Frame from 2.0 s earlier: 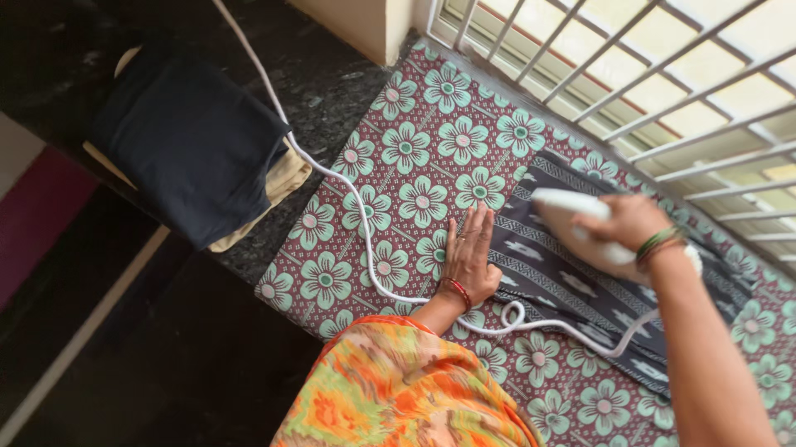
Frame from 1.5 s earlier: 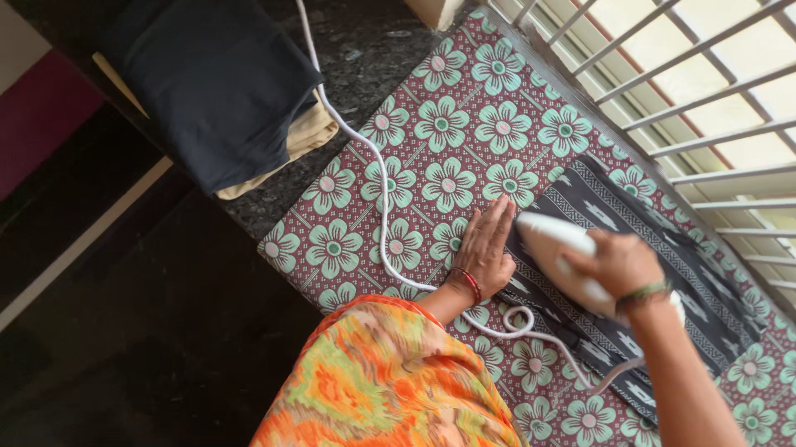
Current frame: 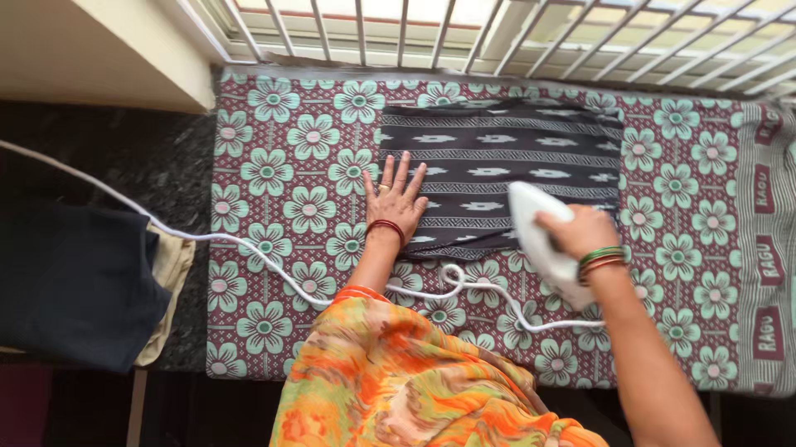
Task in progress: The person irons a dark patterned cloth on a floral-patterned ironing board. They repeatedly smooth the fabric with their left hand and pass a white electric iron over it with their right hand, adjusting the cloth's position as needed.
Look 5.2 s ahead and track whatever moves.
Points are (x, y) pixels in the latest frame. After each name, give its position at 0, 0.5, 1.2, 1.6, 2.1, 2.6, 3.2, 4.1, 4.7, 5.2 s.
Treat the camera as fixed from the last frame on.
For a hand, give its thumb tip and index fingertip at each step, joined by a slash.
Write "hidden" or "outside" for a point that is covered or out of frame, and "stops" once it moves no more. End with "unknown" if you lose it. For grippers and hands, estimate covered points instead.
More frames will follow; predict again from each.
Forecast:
white electric iron: (556, 243) (580, 252) (513, 150) (503, 170) (479, 148) (461, 120) (439, 132) (488, 182) (578, 189) (595, 281)
dark patterned cloth: (500, 180) (492, 189) (468, 179) (474, 172) (469, 174) (466, 178) (459, 178) (489, 173) (482, 177) (488, 170)
left hand: (426, 198)/(425, 164) (433, 213)/(433, 180) (456, 251)/(462, 224) (455, 238)/(443, 228) (449, 236)/(438, 228) (449, 242)/(439, 232) (436, 223)/(429, 204) (413, 147)/(407, 114) (401, 144)/(387, 109) (410, 173)/(398, 132)
right hand: (536, 218)/(558, 218) (577, 219)/(592, 236) (486, 121)/(512, 116) (471, 173)/(491, 156) (451, 151)/(469, 130) (422, 106)/(446, 94) (403, 129)/(427, 107) (462, 153)/(489, 148) (565, 145)/(587, 171) (578, 252)/(597, 270)

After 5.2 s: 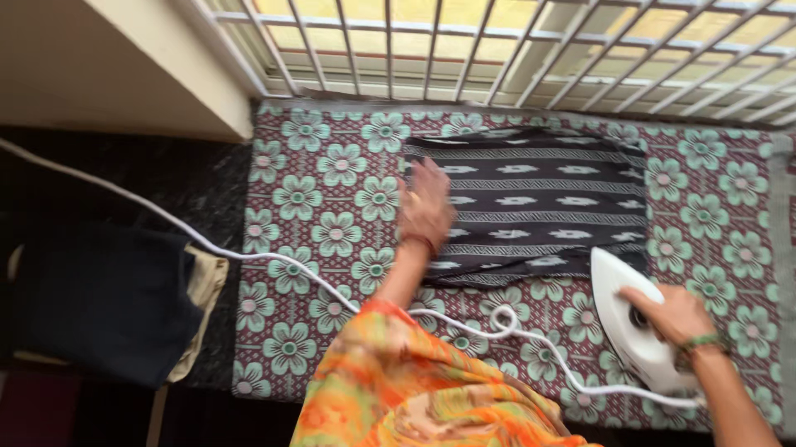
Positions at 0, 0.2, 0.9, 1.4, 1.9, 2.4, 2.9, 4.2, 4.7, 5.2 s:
white electric iron: (642, 323) (634, 303) (574, 258) (645, 249) (655, 331) (620, 187) (627, 198) (555, 218) (537, 196) (512, 156)
dark patterned cloth: (527, 207) (529, 208) (563, 208) (543, 198) (546, 213) (530, 202) (534, 204) (517, 202) (495, 199) (500, 206)
left hand: (450, 208)/(439, 170) (471, 268)/(463, 226) (437, 253)/(442, 220) (417, 249)/(420, 218) (424, 255)/(424, 223) (426, 263)/(422, 230) (425, 258)/(424, 227) (422, 251)/(404, 244) (411, 248)/(396, 241) (415, 253)/(405, 225)
right hand: (622, 292)/(644, 311) (631, 294)/(635, 287) (529, 286)/(549, 267) (606, 263)/(622, 240) (639, 329)/(649, 312) (599, 172)/(628, 170) (605, 184)/(630, 183) (536, 226)/(552, 198) (528, 215)/(533, 185) (483, 147)/(514, 129)

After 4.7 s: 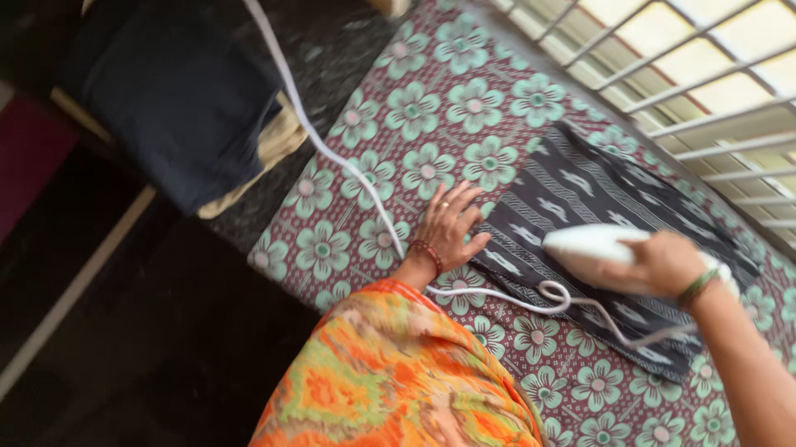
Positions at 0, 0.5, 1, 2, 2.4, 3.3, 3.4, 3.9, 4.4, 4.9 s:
white electric iron: (624, 260) (632, 209) (573, 264) (592, 202) (575, 222) (628, 366) (606, 344) (661, 403) (621, 287) (688, 319)
dark patterned cloth: (612, 246) (617, 258) (598, 254) (610, 255) (614, 249) (660, 294) (643, 281) (637, 295) (624, 280) (627, 284)
left hand: (487, 237)/(475, 220) (489, 244)/(497, 212) (485, 245)/(492, 193) (487, 253)/(500, 193) (484, 240)/(500, 204) (575, 270)/(595, 232) (563, 263)/(581, 226) (562, 264)/(577, 225) (582, 230)/(603, 199) (573, 197)/(584, 160)
right hand: (605, 272)/(622, 246) (616, 183)/(650, 184) (543, 271)/(567, 244) (569, 176)/(598, 178) (554, 193)/(580, 202) (624, 348)/(635, 354) (603, 317)/(616, 333) (665, 368)/(687, 391) (622, 248)/(638, 259) (709, 275)/(723, 306)

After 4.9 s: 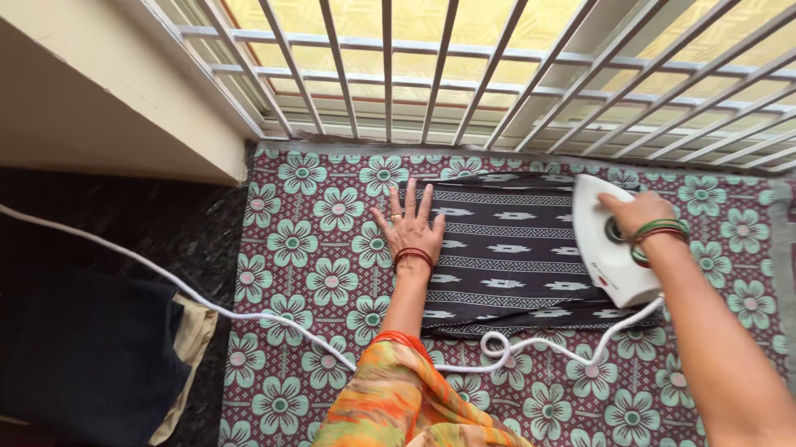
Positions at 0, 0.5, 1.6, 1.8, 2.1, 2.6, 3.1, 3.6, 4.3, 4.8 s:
white electric iron: (614, 241) (628, 265) (617, 273) (535, 283) (557, 238) (593, 279) (613, 336) (700, 392) outside outside
dark patterned cloth: (529, 255) (527, 252) (529, 257) (529, 250) (537, 251) (534, 257) (528, 244) (530, 236) (564, 260) (568, 260)
left hand: (442, 215)/(429, 184) (436, 209)/(421, 178) (428, 212)/(414, 184) (452, 244)/(442, 207) (449, 249)/(437, 211) (444, 249)/(430, 216) (428, 236)/(413, 205) (420, 251)/(399, 222) (443, 302)/(414, 295) (450, 289)/(427, 236)
right hand: (597, 198)/(635, 211) (611, 228)/(641, 242) (603, 253)/(623, 259) (504, 275)/(525, 254) (533, 213)/(565, 209) (569, 259)/(585, 263) (586, 319)/(601, 309) (701, 419)/(715, 411) outside/(705, 439) outside

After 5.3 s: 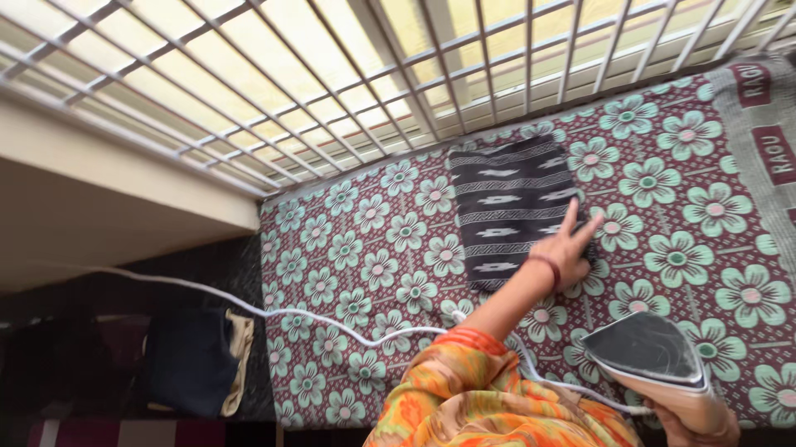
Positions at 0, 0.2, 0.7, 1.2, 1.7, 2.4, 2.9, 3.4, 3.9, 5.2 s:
white electric iron: (653, 366) (654, 374) (648, 365) (643, 366) (640, 363) (681, 378) (677, 361) (681, 363) (669, 355) (681, 373)
dark patterned cloth: (516, 214) (515, 215) (515, 208) (506, 211) (419, 183) (513, 246) (512, 240) (513, 241) (514, 255) (514, 255)
left hand: (582, 266)/(601, 211) (589, 278)/(600, 229) (589, 251)/(589, 220) (542, 238)/(553, 189) (371, 181)/(372, 130) (578, 333)/(612, 295) (446, 228)/(418, 220) (473, 280)/(433, 265) (483, 401)/(479, 386) (397, 299)/(377, 275)
right hand: (658, 392)/(670, 372) (657, 395)/(673, 375) (649, 397)/(666, 379) (641, 394)/(659, 377) (649, 402)/(671, 386) (675, 386)/(695, 371) (669, 361)/(686, 351) (672, 366)/(687, 358) (672, 373)/(685, 365) (666, 388)/(715, 368)

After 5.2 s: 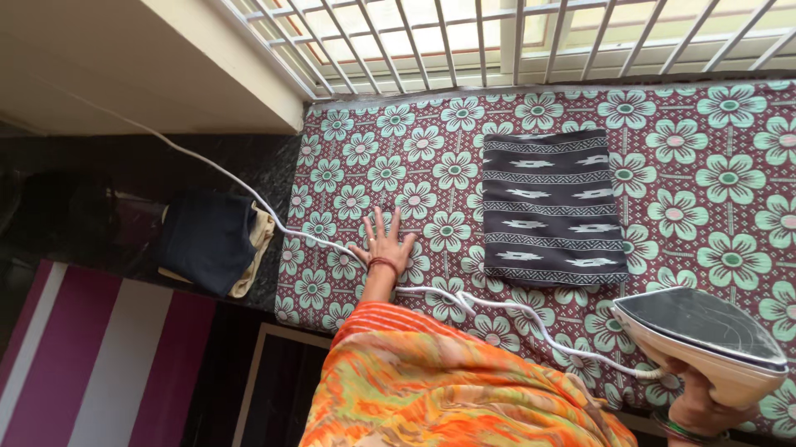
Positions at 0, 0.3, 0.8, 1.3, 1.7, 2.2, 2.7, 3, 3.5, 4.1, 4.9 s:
white electric iron: (700, 344) (703, 343) (695, 337) (702, 333) (717, 343) (738, 336) (704, 338) (704, 333) (735, 323) (718, 261) (502, 163)
dark patterned cloth: (552, 207) (552, 207) (556, 213) (623, 147) (527, 162) (523, 175) (493, 187) (492, 183) (510, 175) (517, 163) (502, 149)
left hand: (415, 237)/(398, 210) (475, 199)/(453, 185) (518, 155)/(524, 164) (583, 127)/(603, 131) (456, 174)/(456, 167) (496, 187)/(494, 170) (565, 204)/(586, 174) (569, 199)/(596, 178) (602, 270)/(611, 251) (460, 188)/(431, 182) (455, 201)/(448, 206)
right hand: (681, 356)/(736, 343) (695, 365)/(739, 348) (688, 356)/(719, 350) (696, 355)/(740, 345) (709, 365)/(770, 355) (727, 358)/(772, 346) (688, 362)/(733, 349) (698, 357)/(739, 340) (712, 336)/(790, 315) (720, 268)/(736, 262) (469, 159)/(497, 145)

